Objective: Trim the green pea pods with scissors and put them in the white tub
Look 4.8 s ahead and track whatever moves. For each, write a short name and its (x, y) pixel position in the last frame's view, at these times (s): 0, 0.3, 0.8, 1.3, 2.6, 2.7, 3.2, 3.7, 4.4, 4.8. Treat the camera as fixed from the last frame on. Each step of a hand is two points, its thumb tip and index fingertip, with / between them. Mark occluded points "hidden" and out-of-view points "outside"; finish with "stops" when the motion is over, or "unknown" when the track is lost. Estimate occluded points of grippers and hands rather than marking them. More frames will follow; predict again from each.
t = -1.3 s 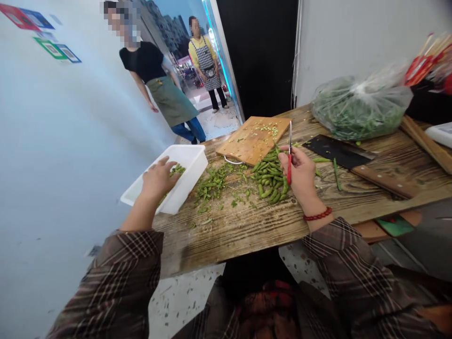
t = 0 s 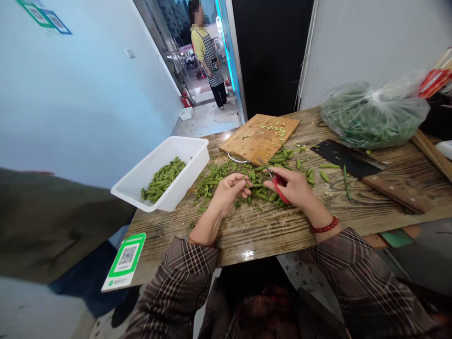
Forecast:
red-handled scissors: (274, 180) (267, 188) (265, 191) (265, 186) (276, 172) (275, 171) (267, 183) (265, 188) stops
green pea pod: hidden hidden hidden hidden (253, 184) (252, 185) (246, 179) (244, 184) (241, 179) (246, 181)
left hand: (249, 181)/(248, 181) (251, 184)/(251, 186) (255, 188)/(256, 190) (243, 179)/(242, 178) (255, 186)/(256, 184) (255, 188)/(257, 185) (251, 183)/(249, 182) (253, 186)/(253, 185) (241, 177)/(239, 177) (245, 179)/(243, 179)
right hand: (265, 184)/(265, 173) (260, 197)/(258, 184) (259, 199)/(257, 188) (259, 196)/(259, 181) (268, 178)/(270, 167) (267, 179)/(269, 168) (260, 192)/(260, 178) (260, 197)/(259, 186) (259, 195)/(259, 181) (259, 195)/(260, 185)

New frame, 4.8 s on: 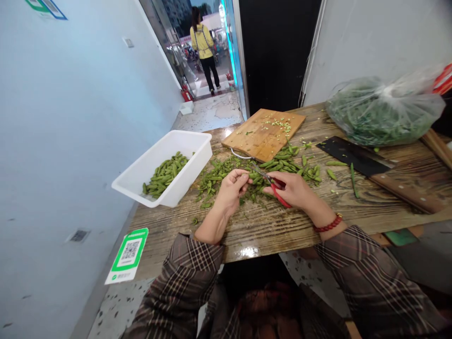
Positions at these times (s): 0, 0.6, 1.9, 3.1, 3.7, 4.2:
red-handled scissors: (271, 183) (278, 172) (268, 184) (268, 184) (275, 176) (275, 177)
left hand: (251, 175)/(248, 175) (250, 174)/(249, 174) (259, 182)/(257, 182) (259, 180)/(254, 180) (249, 174)/(246, 176) (253, 184)/(256, 183)
right hand: (264, 192)/(265, 181) (270, 180)/(271, 170) (264, 194)/(263, 183) (263, 194)/(261, 184) (268, 183)/(269, 172) (268, 183)/(269, 173)

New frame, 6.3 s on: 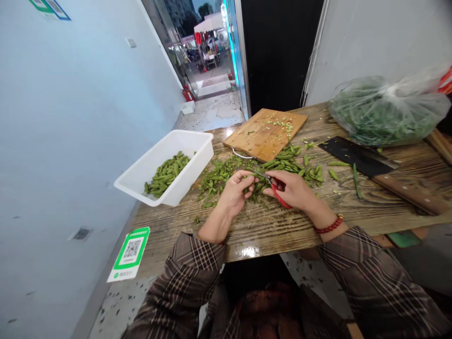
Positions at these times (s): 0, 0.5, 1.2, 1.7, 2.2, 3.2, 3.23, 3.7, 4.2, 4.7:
red-handled scissors: (272, 184) (271, 184) (275, 176) (272, 180) (270, 184) (270, 182) (271, 181) (272, 182) (271, 184) (277, 175)
green pea pod: hidden hidden (249, 186) (243, 176) (245, 179) (246, 177) (245, 177) (250, 176) (252, 178) hidden
left hand: (257, 178)/(252, 177) (251, 175)/(247, 173) (253, 188)/(249, 190) (252, 179)/(249, 176) (258, 182)/(253, 179) (256, 180)/(250, 178) (255, 179)/(248, 177) (251, 176)/(245, 175) (256, 179)/(251, 178) (252, 182)/(248, 183)
right hand: (264, 192)/(263, 178) (266, 191)/(266, 182) (269, 184)/(269, 174) (266, 189)/(266, 177) (264, 195)/(263, 182) (265, 190)/(265, 181) (266, 189)/(266, 178) (264, 193)/(264, 178) (264, 193)/(264, 183) (270, 182)/(271, 171)

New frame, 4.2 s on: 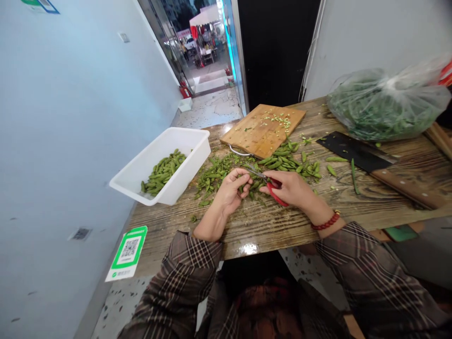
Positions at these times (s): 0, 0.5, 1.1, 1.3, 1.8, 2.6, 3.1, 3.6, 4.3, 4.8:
red-handled scissors: (268, 182) (274, 172) (272, 174) (269, 181) (266, 183) (266, 184) (267, 180) (265, 183) (277, 167) (279, 170)
green pea pod: hidden hidden (240, 180) (238, 175) (242, 178) (243, 180) (247, 175) (250, 180) hidden hidden
handful of green pea pods: hidden hidden hidden hidden hidden hidden (238, 189) (242, 192) (219, 177) hidden
left hand: (252, 177)/(247, 176) (248, 180)/(245, 181) (249, 184)/(247, 181) (249, 177)/(243, 174) (256, 181)/(249, 178) (256, 182)/(251, 181) (248, 175)/(245, 174) (254, 179)/(249, 177) (227, 164)/(223, 163) unknown
right hand: (261, 191)/(261, 181) (267, 180)/(268, 168) (265, 184)/(265, 171) (262, 192)/(260, 178) (260, 196)/(259, 181) (262, 194)/(261, 183) (261, 190)/(261, 177) (260, 194)/(258, 180) (270, 175)/(272, 163) (272, 176)/(273, 163)

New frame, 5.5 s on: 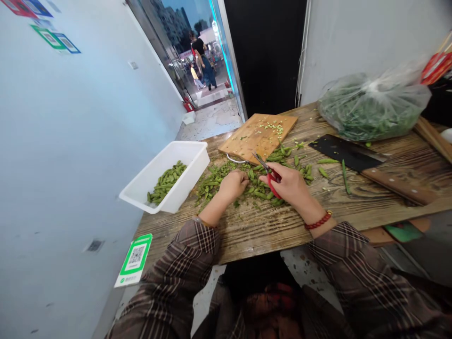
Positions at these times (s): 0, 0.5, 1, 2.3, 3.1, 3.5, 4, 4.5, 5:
red-handled scissors: (268, 172) (260, 182) (258, 190) (258, 188) (266, 177) (264, 179) (262, 180) (259, 189) (259, 191)
left hand: (248, 183)/(248, 184) (243, 183)/(242, 180) (249, 188)/(248, 187) (247, 187)/(244, 186) (235, 179)/(237, 182) (247, 186)/(249, 188) (246, 186)/(242, 184) (246, 187)/(246, 183) (248, 190)/(248, 188)
right hand: (261, 179)/(263, 169) (256, 192)/(256, 179) (254, 201)/(252, 186) (254, 199)/(252, 185) (259, 186)/(260, 173) (258, 187)/(258, 175) (258, 189)/(258, 176) (255, 200)/(253, 186) (255, 200)/(254, 187)

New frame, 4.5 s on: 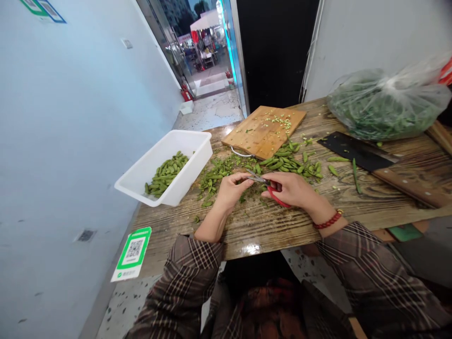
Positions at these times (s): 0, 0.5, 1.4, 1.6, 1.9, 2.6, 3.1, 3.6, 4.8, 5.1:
red-handled scissors: (268, 184) (267, 186) (267, 183) (267, 183) (269, 181) (281, 166) (272, 179) (270, 182) stops
green pea pod: hidden hidden hidden hidden hidden hidden (243, 177) (245, 181) (251, 176) (253, 180)
left hand: (255, 182)/(254, 177) (257, 184)/(257, 183) (256, 180)/(251, 179) (256, 180)/(250, 180) (252, 178)/(248, 176) (263, 192)/(266, 190) (251, 176)/(249, 179) (256, 182)/(256, 182) (251, 178)/(247, 176) (254, 180)/(250, 178)
right hand: (263, 195)/(261, 181) (263, 195)/(261, 182) (262, 195)/(261, 179) (262, 195)/(262, 180) (264, 189)/(264, 178) (273, 173)/(274, 161) (265, 189)/(264, 174) (265, 193)/(263, 182) stops

